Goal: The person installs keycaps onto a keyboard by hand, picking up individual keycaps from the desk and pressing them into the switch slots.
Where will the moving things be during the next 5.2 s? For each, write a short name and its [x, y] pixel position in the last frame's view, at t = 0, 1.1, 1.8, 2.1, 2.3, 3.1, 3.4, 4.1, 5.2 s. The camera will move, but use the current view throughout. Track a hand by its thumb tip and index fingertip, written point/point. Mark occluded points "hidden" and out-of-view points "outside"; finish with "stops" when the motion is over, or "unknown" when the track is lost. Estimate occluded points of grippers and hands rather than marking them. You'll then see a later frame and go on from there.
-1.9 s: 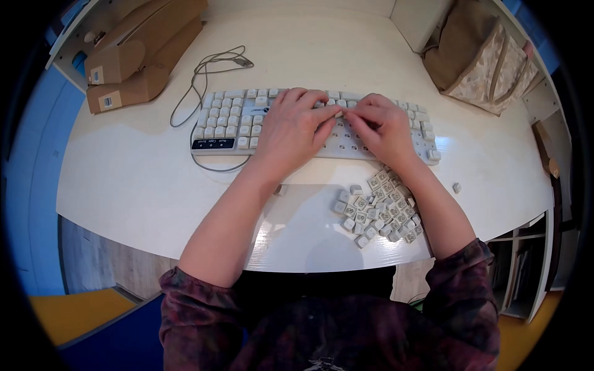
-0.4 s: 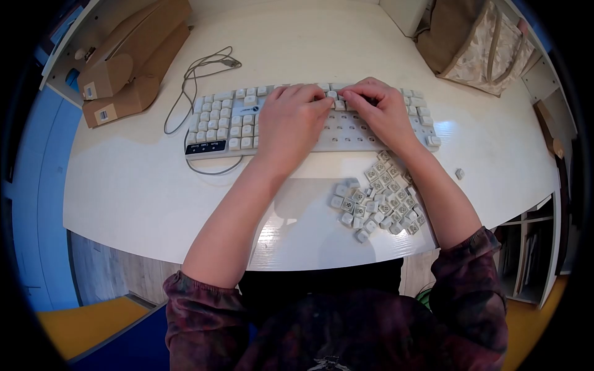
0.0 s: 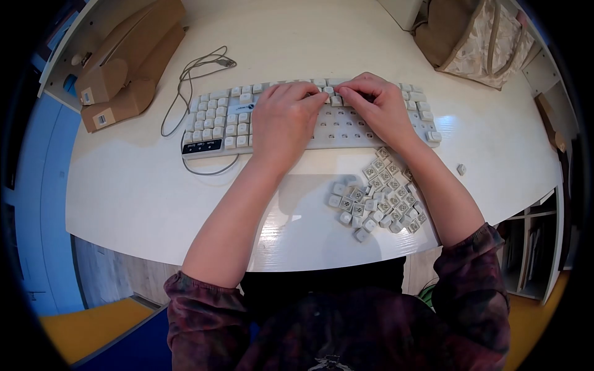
white keycap: [352, 180] [352, 180] [352, 180] [352, 180] [353, 180] [372, 164] [367, 145] [308, 100] [311, 102]
left hand: [318, 105]/[324, 97] [325, 109]/[325, 103] [301, 100]/[300, 93] [342, 192]/[343, 176] [346, 189]/[342, 176] [364, 172]/[366, 158] [356, 150]/[359, 135] [309, 108]/[301, 99] [303, 109]/[304, 99]
right hand: [344, 92]/[338, 89] [343, 94]/[338, 90] [342, 92]/[339, 89] [341, 93]/[339, 90] [343, 94]/[338, 90] [343, 95]/[338, 90] [342, 94]/[338, 91] [336, 107]/[322, 94] [330, 114]/[319, 102]

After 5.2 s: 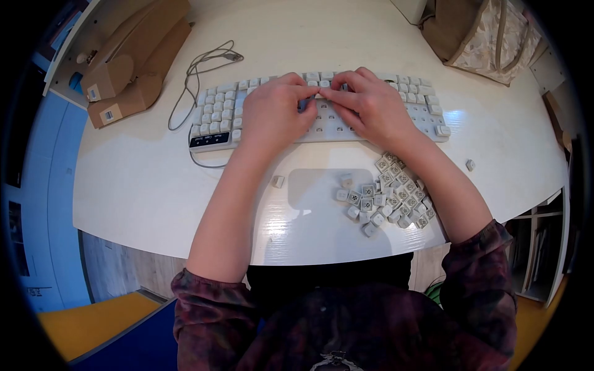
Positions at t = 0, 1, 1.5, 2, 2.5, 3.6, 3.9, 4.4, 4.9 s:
white keycap: [347, 182] [347, 182] [347, 182] [347, 182] [347, 182] [348, 179] [363, 164] [358, 138] [327, 130]
left hand: [311, 101]/[312, 91] [311, 97]/[312, 91] [312, 98]/[314, 91] [315, 103]/[314, 97] [306, 98]/[303, 95] [335, 181]/[351, 168] [346, 172]/[366, 158] [346, 150]/[358, 130] [324, 139]/[331, 120]

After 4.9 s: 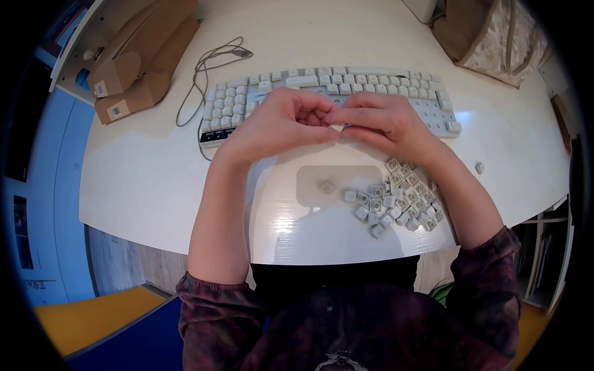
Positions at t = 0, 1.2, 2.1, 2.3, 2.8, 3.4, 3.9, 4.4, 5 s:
white keycap: [338, 128] [321, 88] stops
left hand: [334, 138]/[341, 119] [308, 86]/[296, 68] [308, 85]/[296, 72] [305, 83]/[297, 72] [315, 87]/[298, 73] [315, 87]/[299, 69] stops
right hand: [348, 132]/[332, 119] [322, 95]/[322, 87] [322, 94]/[324, 86] [321, 94]/[322, 87] [323, 93]/[326, 88] [322, 95]/[324, 87] [324, 93]/[326, 85] stops

